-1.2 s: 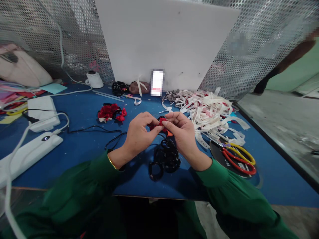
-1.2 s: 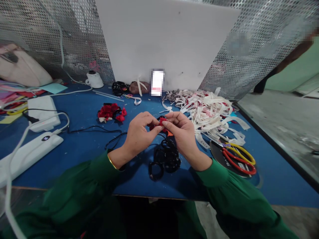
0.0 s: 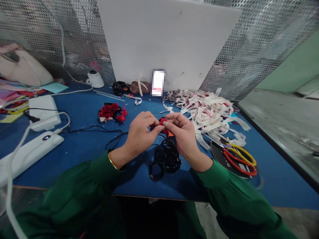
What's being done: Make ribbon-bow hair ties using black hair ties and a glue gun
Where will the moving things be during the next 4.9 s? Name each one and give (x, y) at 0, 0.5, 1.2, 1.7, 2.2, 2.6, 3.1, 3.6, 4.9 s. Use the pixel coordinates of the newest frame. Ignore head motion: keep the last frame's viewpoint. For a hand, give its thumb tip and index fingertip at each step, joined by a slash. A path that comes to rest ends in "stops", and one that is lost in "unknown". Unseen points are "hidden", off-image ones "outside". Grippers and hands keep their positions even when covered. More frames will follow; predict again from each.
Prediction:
red ribbon-bow hair tie: (163, 123) (162, 124) (163, 124) (163, 124) (163, 123) (152, 107) (110, 94) (112, 106) hidden
left hand: (162, 126)/(159, 130) (157, 116)/(160, 126) (162, 127)/(158, 133) (161, 119)/(161, 129) (162, 126)/(159, 132) (149, 110)/(147, 113) (110, 96)/(108, 96) (114, 105)/(110, 102) (169, 149)/(166, 150)
right hand: (163, 122)/(168, 118) (167, 119)/(170, 116) (163, 122)/(167, 119) (167, 120)/(170, 116) (163, 123)/(167, 119) (183, 109)/(183, 108) (180, 125)/(181, 124) (178, 129)/(180, 128) (173, 133)/(179, 135)

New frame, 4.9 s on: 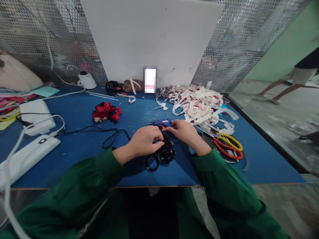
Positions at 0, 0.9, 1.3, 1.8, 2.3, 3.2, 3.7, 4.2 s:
blue glue gun: (165, 125) (177, 107) (172, 112) (166, 123) stops
black hair tie: (160, 140) (150, 113) (150, 112) (148, 110) stops
left hand: (162, 142)/(160, 143) (152, 117)/(152, 113) (153, 116)/(152, 114) (152, 116)/(152, 111) (150, 116)/(150, 108) stops
right hand: (167, 127)/(172, 129) (179, 110)/(177, 111) (181, 116)/(173, 118) (165, 131)/(166, 129) (164, 132)/(166, 130) (164, 131)/(168, 132) stops

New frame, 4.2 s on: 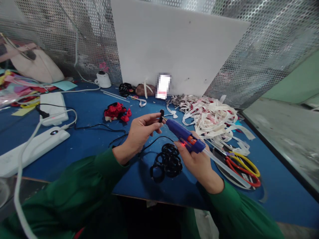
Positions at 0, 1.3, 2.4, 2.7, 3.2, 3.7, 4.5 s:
blue glue gun: (184, 135) (186, 135) (185, 136) (186, 135) (187, 134) (187, 134) (190, 127)
black hair tie: (161, 116) (162, 116) (161, 116) (161, 116) (162, 116) (160, 116) (155, 113)
left hand: (164, 124)/(163, 114) (165, 125)/(164, 116) (164, 124)/(163, 115) (165, 124)/(163, 114) (164, 124)/(163, 114) (163, 123)/(161, 110) (159, 117)/(156, 112)
right hand: (175, 141)/(181, 143) (176, 141)/(182, 143) (175, 142)/(181, 143) (176, 143)/(180, 144) (178, 139)/(178, 142) (177, 140)/(180, 143) (186, 125)/(181, 134)

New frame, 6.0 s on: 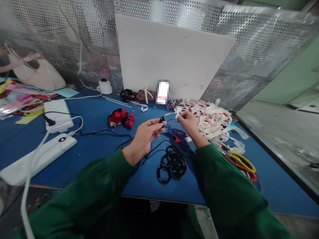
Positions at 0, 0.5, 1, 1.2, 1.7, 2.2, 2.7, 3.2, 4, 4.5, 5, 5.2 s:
black hair tie: (162, 121) (161, 122) (162, 124) (162, 124) (165, 124) (166, 124) (168, 125) (171, 125) (171, 129) (171, 128) (172, 123) (172, 123)
white ribbon bow: (177, 116) (171, 122) (170, 122) (170, 123) (172, 126) (173, 126) (174, 129) stops
left hand: (163, 124)/(161, 121) (165, 126)/(162, 122) (169, 130)/(166, 126) (169, 129)/(165, 125) (169, 130)/(166, 126) (170, 132)/(166, 125) (171, 133)/(168, 126) (174, 132)/(172, 127) (176, 136)/(175, 131) (174, 131)/(174, 132) stops
right hand: (179, 118)/(178, 119) (177, 129)/(175, 130) (169, 134)/(166, 133) (170, 134)/(166, 133) (170, 133)/(168, 134) (182, 125)/(182, 121) (172, 130)/(175, 133) (177, 129)/(178, 130) (176, 129)/(178, 131) stops

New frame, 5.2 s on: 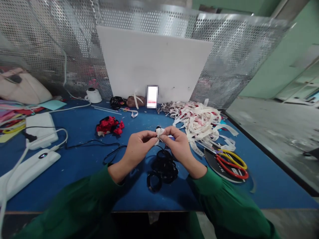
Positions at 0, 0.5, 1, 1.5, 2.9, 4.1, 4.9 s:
black hair tie: (159, 128) (159, 129) (157, 127) (156, 133) (160, 133) (156, 135) (159, 131)
right hand: (161, 136)/(163, 137) (162, 135)/(162, 137) (157, 138)/(159, 139) (159, 137)/(159, 140) (158, 139)/(158, 142) stops

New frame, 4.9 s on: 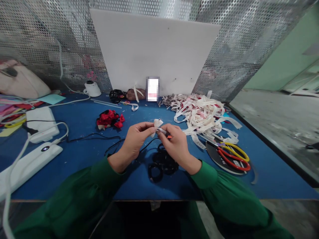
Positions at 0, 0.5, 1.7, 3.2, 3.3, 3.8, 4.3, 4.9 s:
white ribbon bow: (158, 125) (163, 130) (166, 129) (163, 130) stops
left hand: (159, 127)/(158, 127) (161, 132)/(156, 121) (159, 132)/(155, 117) (162, 131)/(159, 132) (162, 131)/(160, 133) (159, 131)/(156, 135) (163, 133)/(160, 135) (162, 133)/(159, 136)
right hand: (159, 131)/(161, 136) (160, 127)/(164, 131) (161, 129)/(167, 128) (165, 125)/(167, 120) stops

